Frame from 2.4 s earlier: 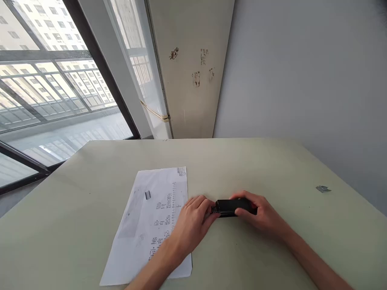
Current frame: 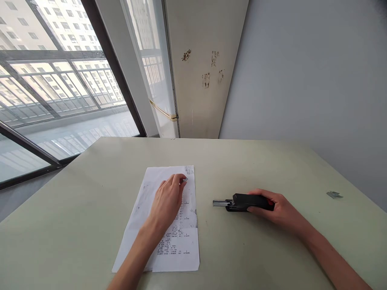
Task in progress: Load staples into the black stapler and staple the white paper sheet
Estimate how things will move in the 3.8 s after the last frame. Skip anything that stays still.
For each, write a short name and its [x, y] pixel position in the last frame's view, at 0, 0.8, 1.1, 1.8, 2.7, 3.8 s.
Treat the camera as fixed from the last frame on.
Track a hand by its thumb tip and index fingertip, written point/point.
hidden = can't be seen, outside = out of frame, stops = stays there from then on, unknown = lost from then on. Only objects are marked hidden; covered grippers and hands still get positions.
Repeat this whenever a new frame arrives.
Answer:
silver strip of staples: [184, 180] [210, 195] [214, 199] [215, 197] [220, 201] [222, 202]
left hand: [183, 182]/[186, 182] [207, 193]/[210, 198] [214, 194]/[215, 203] [217, 198]/[216, 196] [218, 203]/[218, 202] [220, 203]/[221, 202]

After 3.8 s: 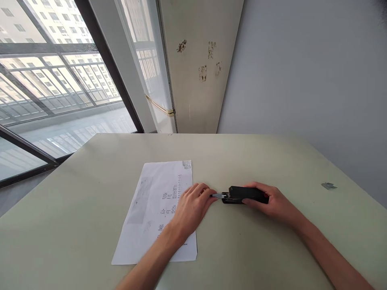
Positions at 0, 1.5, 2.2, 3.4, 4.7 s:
black stapler: [245, 195] [246, 195] [246, 195] [246, 195] [240, 214]
left hand: [216, 196]/[217, 195] [214, 194]/[214, 194] [214, 195]/[214, 195] [211, 196]/[212, 197] [227, 226]/[220, 211]
right hand: [243, 198]/[241, 194] [243, 199]/[239, 192] [243, 200]/[239, 193] [244, 199]/[241, 191] [239, 221]/[235, 213]

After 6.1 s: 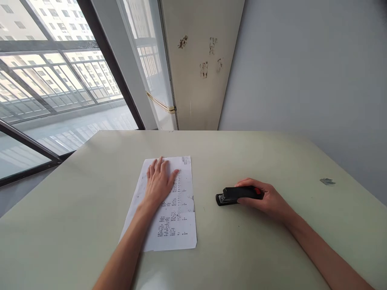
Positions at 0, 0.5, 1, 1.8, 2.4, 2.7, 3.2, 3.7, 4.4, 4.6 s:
black stapler: [240, 194] [239, 192] [238, 191] [238, 192] [240, 193] [241, 193] [242, 192] [235, 196] [254, 193] [260, 193]
white printed paper sheet: [163, 202] [189, 236] [180, 245] [187, 248] [190, 249] [197, 250] [203, 252] [202, 251] [201, 247] [201, 247]
left hand: [176, 170]/[169, 163] [201, 200]/[194, 183] [206, 205]/[198, 187] [205, 191]/[206, 188] [215, 215]/[213, 192] [226, 217]/[220, 190] [229, 215]/[219, 188] [226, 212]/[217, 187] stops
right hand: [238, 199]/[237, 191] [236, 198]/[235, 190] [236, 196]/[235, 189] [236, 198]/[234, 190] [236, 198]/[235, 190] [236, 199]/[235, 191] [238, 195]/[234, 187] [212, 171]/[210, 173] [208, 176]/[210, 172] [208, 177]/[210, 172]

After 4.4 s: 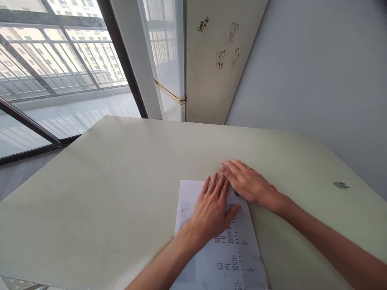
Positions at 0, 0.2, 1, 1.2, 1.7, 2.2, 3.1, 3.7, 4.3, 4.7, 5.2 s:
black stapler: [267, 190] [273, 190] [268, 191] [268, 191] [241, 189] [253, 193] [253, 193] [253, 193] [253, 193] [253, 193] [243, 184]
white printed paper sheet: [216, 238] [216, 238] [215, 222] [215, 225] [214, 242] [189, 259] [188, 250] [187, 250] [214, 249] [313, 215] [307, 211]
left hand: [241, 207]/[232, 178] [241, 207]/[233, 179] [239, 208]/[232, 178] [239, 208]/[233, 180] [229, 203]/[229, 181] [194, 214]/[197, 191] [165, 202]/[156, 191] [166, 214]/[163, 214] [177, 201]/[179, 208] [237, 187]/[235, 171] [237, 186]/[235, 178]
right hand: [223, 169]/[222, 165] [223, 170]/[222, 165] [216, 174]/[217, 164] [215, 174]/[218, 164] [242, 167]/[230, 161] [260, 242]/[249, 239] [239, 249]/[230, 245] [242, 251]/[229, 249] [252, 244]/[245, 250] [355, 213]/[349, 218] [317, 208]/[311, 192]

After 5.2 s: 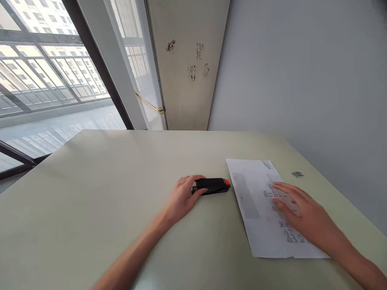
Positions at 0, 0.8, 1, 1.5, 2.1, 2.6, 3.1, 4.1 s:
black stapler: [211, 186] [198, 186] stops
white printed paper sheet: [268, 204] [265, 195] stops
left hand: [205, 189]/[205, 181] [186, 192]/[185, 190] [186, 191]/[185, 190] [185, 190]/[184, 189] [184, 192]/[182, 180] [151, 171]/[165, 170] [147, 171]/[165, 170] [181, 190]/[183, 188]
right hand: [276, 200]/[273, 186] [221, 180]/[216, 177] [210, 175]/[206, 176] [212, 174]/[206, 177] stops

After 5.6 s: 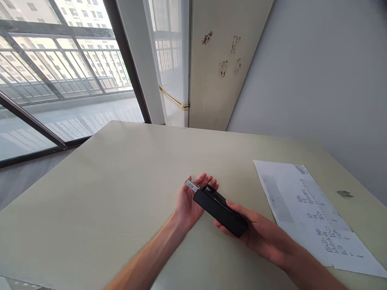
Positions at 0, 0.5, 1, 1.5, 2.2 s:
black stapler: [220, 211] [248, 183] [231, 183] stops
silver strip of staples: hidden [194, 195] [205, 202] [251, 202] [316, 195]
left hand: [193, 176]/[205, 176] [194, 180]/[201, 179] [206, 184]/[219, 188] [218, 187]/[237, 198] [211, 183]/[208, 166]
right hand: [226, 202]/[214, 208] [251, 185]/[254, 180] [232, 207]/[228, 191] [256, 205]/[248, 201] [254, 198]/[249, 186]

